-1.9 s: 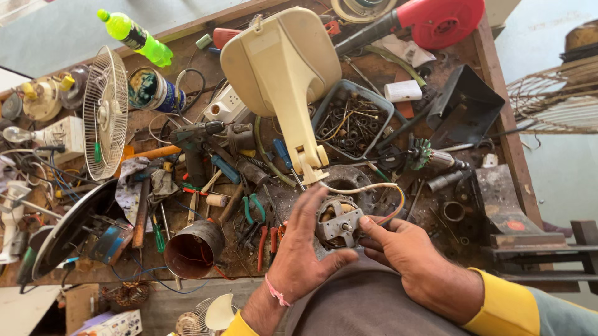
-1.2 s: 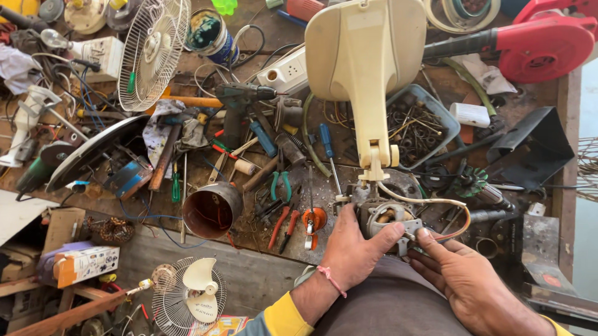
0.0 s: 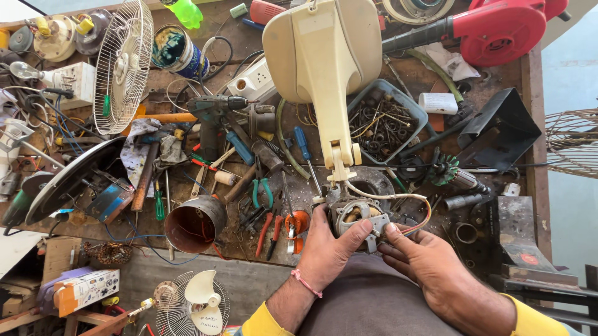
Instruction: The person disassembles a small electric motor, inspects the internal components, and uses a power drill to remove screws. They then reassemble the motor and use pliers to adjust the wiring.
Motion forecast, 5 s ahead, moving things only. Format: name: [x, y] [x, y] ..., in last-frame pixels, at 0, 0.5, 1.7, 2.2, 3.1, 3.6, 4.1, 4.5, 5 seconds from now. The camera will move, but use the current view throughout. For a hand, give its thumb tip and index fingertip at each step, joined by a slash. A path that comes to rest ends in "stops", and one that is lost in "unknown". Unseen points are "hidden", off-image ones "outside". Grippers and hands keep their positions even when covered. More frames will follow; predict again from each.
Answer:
metal electric fan motor: [360, 222] [362, 221] [387, 236] [391, 240] [378, 230] [378, 236] [375, 235] [364, 235] [365, 235]
left hand: [368, 224]/[343, 202] [348, 236]/[340, 198] [353, 266]/[345, 207] [355, 269]/[353, 211] [340, 266]/[339, 196] [345, 267]/[345, 204] [342, 265]/[348, 205] [345, 262]/[344, 201] [341, 269]/[344, 208]
right hand: [392, 229]/[384, 233] [399, 227]/[392, 230] [447, 230]/[437, 236] [447, 239]/[435, 243] [436, 238]/[424, 238] [426, 245]/[404, 238] [423, 246]/[403, 245] [392, 261]/[401, 229] [385, 260]/[389, 242]

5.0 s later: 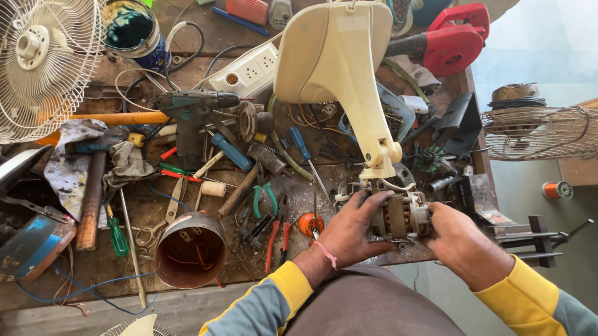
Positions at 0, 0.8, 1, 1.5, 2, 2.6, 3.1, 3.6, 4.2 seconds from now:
metal electric fan motor: [401, 216] [401, 218] [401, 219] [402, 219] [416, 203] [410, 201] [418, 207] [405, 214] [439, 216]
left hand: [391, 251]/[388, 192] [392, 249]/[388, 197] [393, 249]/[388, 195] [395, 247]/[389, 194] [410, 235]/[396, 181] [408, 238]/[393, 180] [411, 241]/[401, 182] [392, 244]/[387, 189] [397, 107]/[392, 100]
right hand: [417, 235]/[415, 218] [421, 238]/[422, 220] [422, 239]/[424, 219] [420, 239]/[423, 221] [448, 226]/[443, 193] [439, 206]/[433, 194] [445, 238]/[448, 212] [437, 239]/[426, 213] [468, 221]/[471, 206]

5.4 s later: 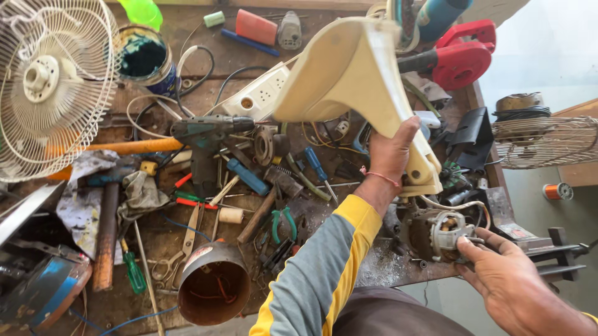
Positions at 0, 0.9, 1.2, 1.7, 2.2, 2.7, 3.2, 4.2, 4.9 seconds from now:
metal electric fan motor: [439, 235] [428, 230] [424, 232] [422, 233] [435, 230] [436, 221] [409, 217] stops
cream plastic fan base with neck: [353, 79] [365, 82] [375, 82] [387, 75] stops
left hand: [417, 118]/[409, 113] [440, 130]/[390, 125] [444, 141]/[397, 127] [441, 151]/[406, 132] [440, 209]/[438, 196] [442, 252]/[455, 195] [438, 250]/[443, 190] [432, 246]/[433, 193] [426, 248]/[429, 193]
right hand: [463, 239]/[469, 233] [451, 233]/[454, 236] [448, 233]/[454, 238] [440, 236]/[440, 239] [435, 235]/[432, 234] [448, 246]/[438, 245] [400, 237]/[390, 236] [402, 221]/[396, 225] [406, 224]/[397, 228]

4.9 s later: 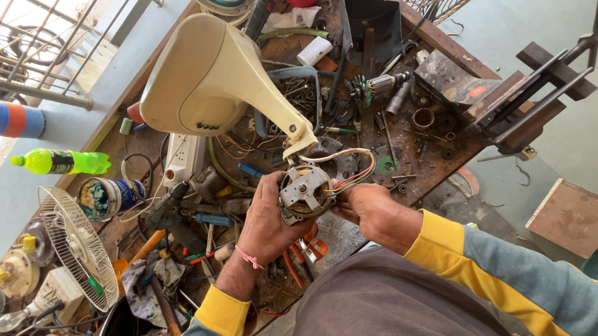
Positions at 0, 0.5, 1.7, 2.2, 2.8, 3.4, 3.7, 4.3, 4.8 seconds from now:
left hand: [312, 220]/[284, 171] [308, 218]/[281, 168] [276, 173]/[288, 180] [273, 212]/[282, 170] [309, 220]/[282, 177] stops
right hand: [336, 182]/[333, 189] [337, 197]/[329, 198] [336, 207]/[332, 204] [341, 213]/[333, 205] [332, 195]/[322, 199] stops

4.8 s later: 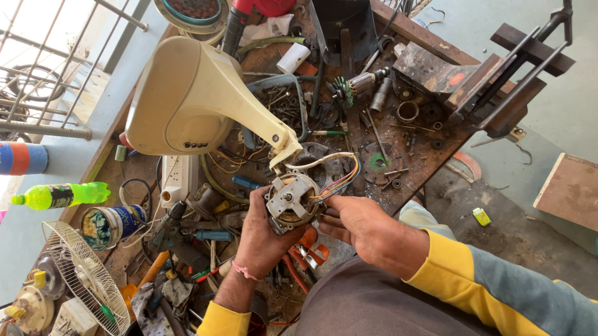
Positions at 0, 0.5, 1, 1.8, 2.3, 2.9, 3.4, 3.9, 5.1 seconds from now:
metal electric fan motor: [292, 201] [295, 195] [295, 195] [295, 195] [290, 193] [295, 174] [304, 186] [300, 187] [298, 188]
left hand: [308, 227]/[277, 189] [309, 228]/[269, 165] [309, 219]/[273, 166] [278, 183]/[280, 175] [274, 179]/[296, 182] [275, 159]/[297, 166] [288, 180]/[299, 178] [288, 181]/[295, 173] [307, 213]/[273, 164]
right hand: [325, 197]/[319, 202] [331, 197]/[323, 202] [333, 207]/[321, 208] [307, 187]/[308, 196] [297, 182]/[298, 192] [301, 158]/[307, 173] [311, 175]/[318, 190] [309, 175]/[313, 184] [314, 180]/[318, 190]

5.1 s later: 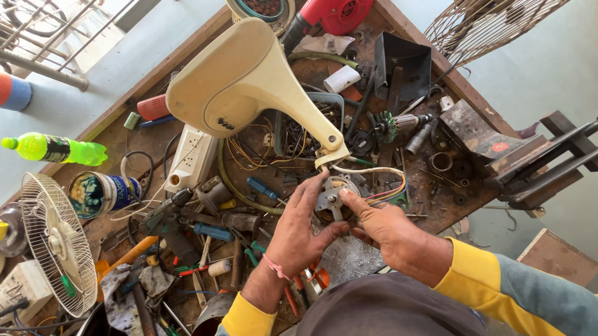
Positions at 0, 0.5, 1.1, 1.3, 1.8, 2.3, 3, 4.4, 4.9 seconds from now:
left hand: [349, 226]/[324, 170] [344, 227]/[321, 171] [346, 225]/[326, 166] [347, 224]/[328, 166] [348, 220]/[329, 164] [346, 220]/[328, 166] [351, 219]/[325, 161] [344, 192]/[328, 193] [348, 190]/[330, 194]
right hand: [347, 195]/[344, 205] [346, 195]/[347, 209] [376, 215]/[369, 214] [364, 210]/[353, 207] [355, 203]/[347, 204] [352, 202]/[348, 207] stops

